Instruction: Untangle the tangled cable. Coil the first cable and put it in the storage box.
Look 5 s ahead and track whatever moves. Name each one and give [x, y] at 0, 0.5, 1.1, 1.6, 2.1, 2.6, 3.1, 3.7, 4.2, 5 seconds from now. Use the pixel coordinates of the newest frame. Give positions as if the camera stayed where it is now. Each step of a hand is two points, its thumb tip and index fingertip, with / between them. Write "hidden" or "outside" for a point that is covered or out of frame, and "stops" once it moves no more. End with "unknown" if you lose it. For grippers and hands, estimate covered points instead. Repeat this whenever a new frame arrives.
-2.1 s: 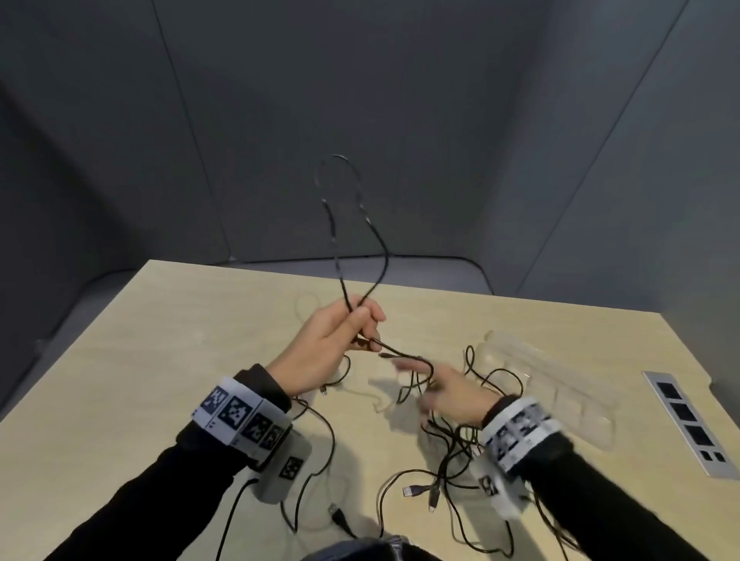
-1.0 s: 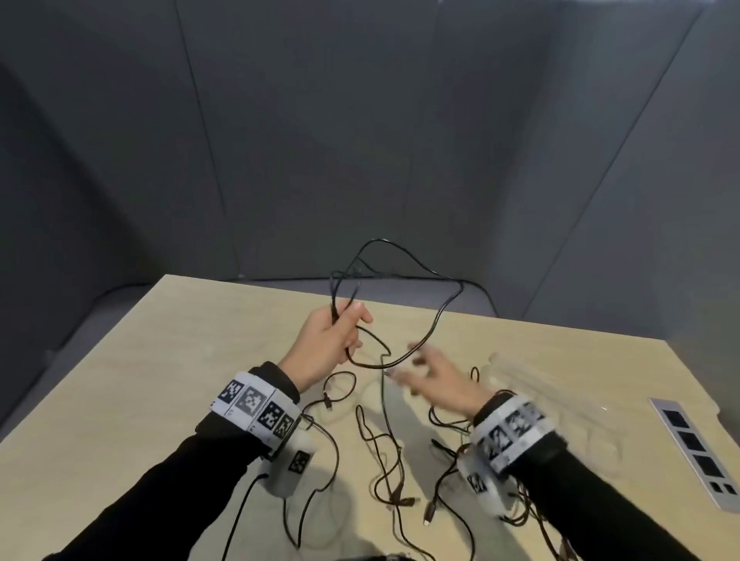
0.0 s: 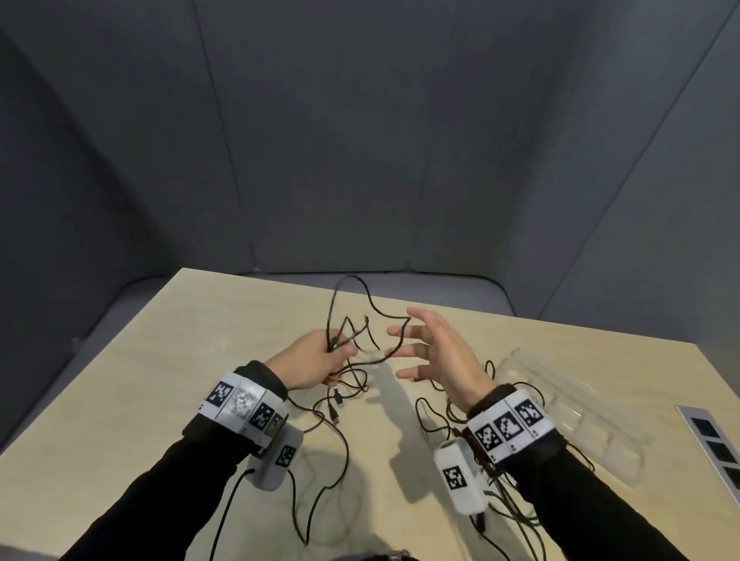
thin black cable: [358, 335] [386, 378] [370, 327] [381, 327] [387, 348] [407, 321] [362, 356] [409, 336] [384, 335] [386, 350]
left hand: [354, 345]/[351, 357] [337, 345]/[347, 353] [348, 340]/[373, 327] [334, 293]/[347, 307] [382, 321]/[392, 335] [387, 313]/[397, 336] [349, 289]/[369, 300] [407, 336]/[409, 356] [379, 303]/[401, 309] [398, 354]/[387, 378]
right hand: [421, 311]/[403, 312] [475, 362]/[464, 359] [401, 341]/[402, 365] [393, 354]/[395, 382] [407, 340]/[400, 348] [426, 338]/[429, 338] [379, 390]/[378, 401] [428, 324]/[434, 326] [399, 362]/[410, 381] [415, 339]/[412, 344]

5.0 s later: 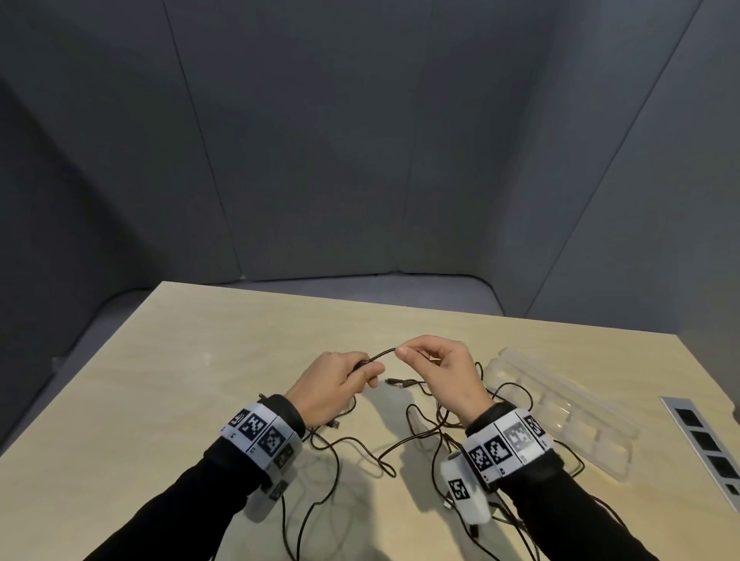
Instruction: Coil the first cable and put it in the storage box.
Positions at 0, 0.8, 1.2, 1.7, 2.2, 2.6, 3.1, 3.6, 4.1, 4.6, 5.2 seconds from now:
thin black cable: [370, 361] [342, 379] [374, 364] [347, 348] [355, 399] [370, 377] [342, 349] [374, 388] [373, 399] [379, 395] [375, 392]
left hand: [382, 365]/[371, 389] [330, 307]/[349, 321] [394, 363]/[376, 383] [339, 317]/[364, 320] [348, 335]/[361, 347] [382, 367]/[380, 391] [331, 312]/[355, 320] [371, 368]/[366, 399] [375, 367]/[363, 407] [381, 362]/[365, 412] [368, 354]/[356, 399]
right hand: [398, 348]/[396, 354] [388, 404]/[378, 413] [396, 337]/[393, 345] [395, 377]/[392, 381] [376, 399]/[373, 418] [403, 363]/[412, 361] [376, 421]/[362, 436] [381, 377]/[377, 390] [373, 399]/[372, 388] [383, 388]/[373, 383] [382, 359]/[379, 365]

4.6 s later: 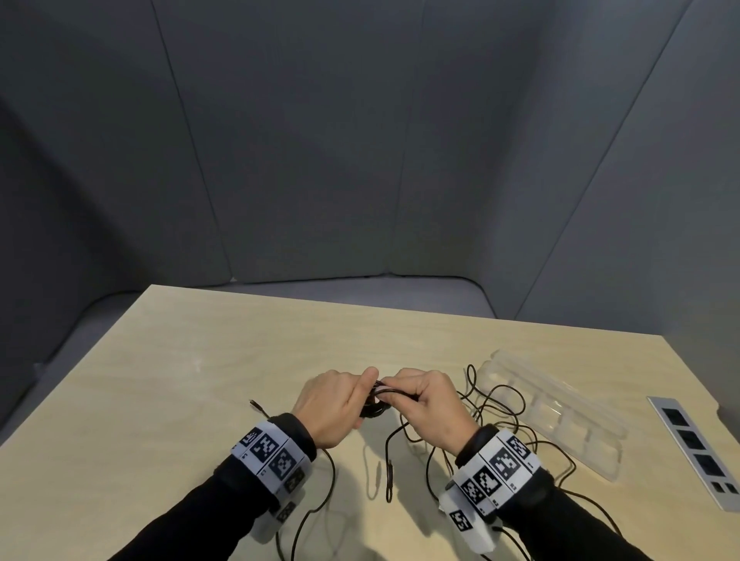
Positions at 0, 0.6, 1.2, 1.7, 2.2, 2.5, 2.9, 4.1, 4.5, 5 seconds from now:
thin black cable: [375, 400] [371, 397] [355, 377] [369, 386] [364, 391] [378, 405] [373, 384] [385, 380] [390, 377] [424, 397]
left hand: [377, 366]/[360, 417] [364, 359]/[351, 404] [367, 354]/[348, 387] [355, 346]/[354, 396] [363, 360]/[344, 395] [375, 368]/[369, 404] [355, 350]/[350, 392] [357, 356]/[369, 392] [371, 356]/[374, 389] [413, 378]/[425, 412]
right hand: [378, 393]/[368, 388] [378, 363]/[375, 369] [356, 404]/[359, 405] [378, 372]/[375, 393] [363, 408]/[362, 409] [375, 370]/[371, 363] [380, 416]/[373, 421] [384, 404]/[383, 406] [385, 395]/[385, 357] [418, 402]/[423, 389]

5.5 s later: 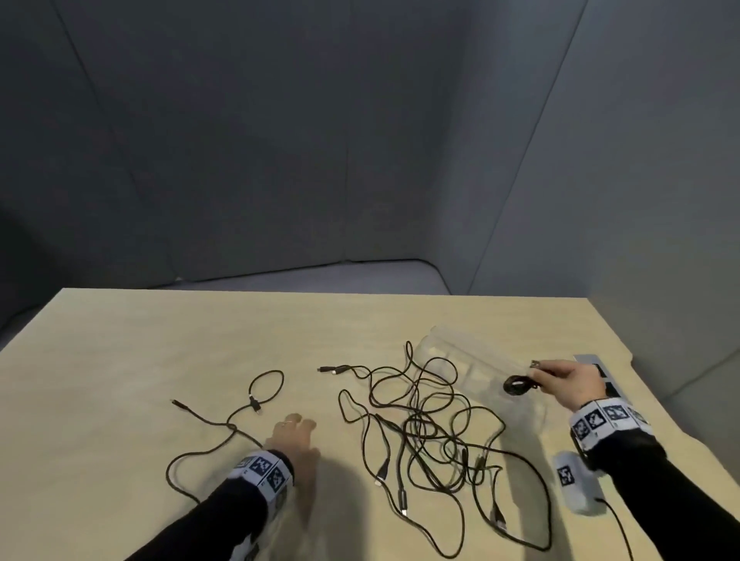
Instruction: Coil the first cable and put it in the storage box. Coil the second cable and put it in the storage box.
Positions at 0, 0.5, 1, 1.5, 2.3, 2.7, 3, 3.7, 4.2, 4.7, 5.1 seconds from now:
thin black cable: [519, 384] [546, 414] [538, 413] [542, 409] [544, 414] [545, 417] [545, 417] [545, 417] hidden hidden hidden
thick black cable: [457, 463] [457, 463] [457, 463] [457, 463] [457, 463] [457, 463] [463, 466] [411, 464] [467, 350] [407, 357] [509, 313]
tangle of thin black USB cables: [407, 416] [407, 416] [407, 416] [407, 416] [407, 416] [407, 416] [407, 416] [367, 386] [348, 412] [372, 436] [358, 436]
left hand: [318, 443]/[316, 420] [303, 468]/[302, 424] [305, 468]/[303, 424] [307, 467]/[304, 423] [307, 467]/[303, 422] [308, 468]/[304, 424] [307, 469]/[303, 426] [419, 440]/[408, 359] [314, 374]/[295, 348] [386, 352]/[390, 346] [384, 389]/[373, 392]
right hand: [527, 373]/[533, 369] [536, 406]/[544, 403] [536, 401]/[552, 388] [551, 410]/[574, 400] [537, 416]/[545, 419] [490, 461]/[505, 444] [466, 503]/[487, 455] [401, 390]/[400, 404] [475, 285]/[463, 300] [386, 347]/[402, 336] [516, 256]/[547, 254]

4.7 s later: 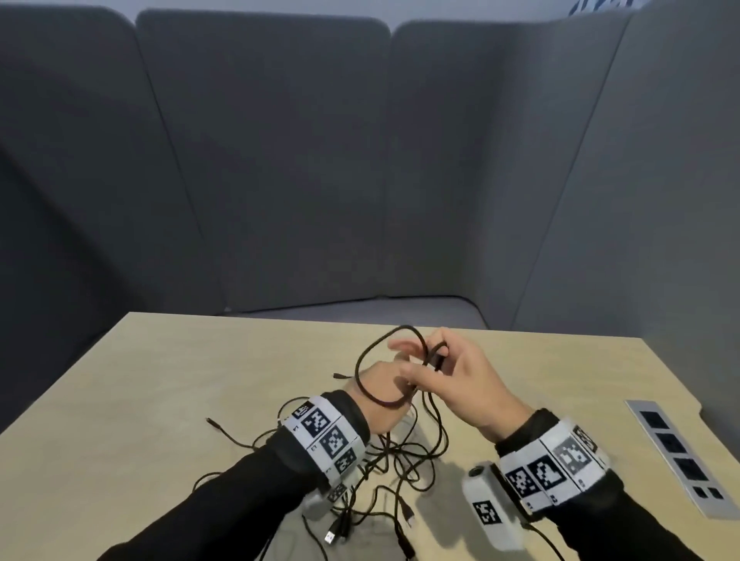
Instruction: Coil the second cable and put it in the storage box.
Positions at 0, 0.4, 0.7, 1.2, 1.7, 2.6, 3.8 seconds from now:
thick black cable: [410, 370] [502, 321] [490, 348] [441, 430] [450, 387] [538, 313] [489, 343]
tangle of thin black USB cables: [387, 463] [374, 460] [367, 460] [360, 466] [372, 464] [361, 446] [361, 446]
left hand: [406, 378]/[411, 373] [404, 416]/[392, 419] [380, 379]/[380, 383] [387, 367]/[386, 392] [400, 371]/[401, 382] [345, 374]/[354, 387] [338, 358]/[339, 371]
right hand: [400, 368]/[416, 357] [532, 280]/[562, 277] [504, 319]/[502, 293] [424, 372]/[424, 398] [439, 334]/[447, 368] [625, 260]/[598, 290] [532, 274]/[525, 291]

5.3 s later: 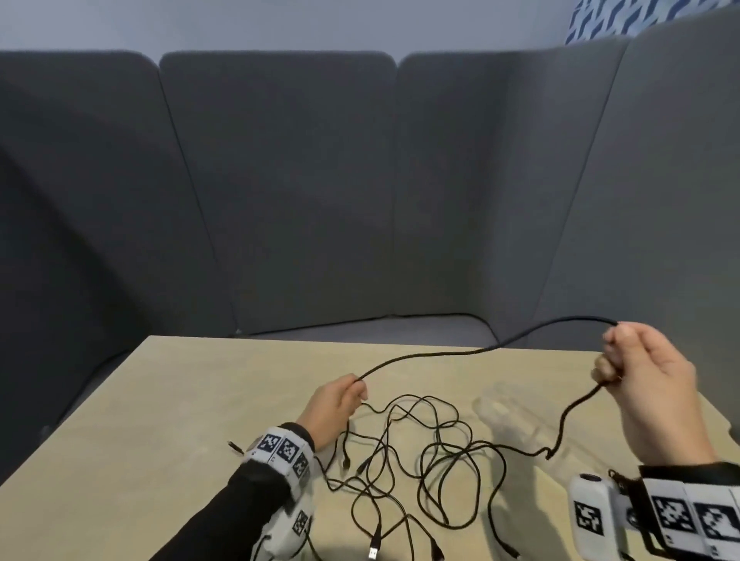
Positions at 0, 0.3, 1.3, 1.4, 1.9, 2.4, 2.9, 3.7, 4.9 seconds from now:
thick black cable: [497, 428] [477, 429] [471, 463] [471, 464] [449, 470] [429, 462] [431, 468] [421, 464] [441, 433]
left hand: [360, 384]/[366, 403] [321, 348]/[331, 362] [304, 343]/[320, 342] [305, 342]/[321, 345] [349, 357]/[354, 349] [328, 340]/[347, 352] [370, 363]/[397, 383] [384, 365]/[391, 373] [364, 367]/[378, 388]
right hand: [621, 319]/[607, 340] [600, 389]/[587, 401] [545, 429]/[533, 439] [542, 435]/[530, 446] [491, 453]/[486, 456] [398, 452]/[393, 475] [403, 384]/[403, 390] [401, 474]/[404, 513] [438, 404]/[435, 401]

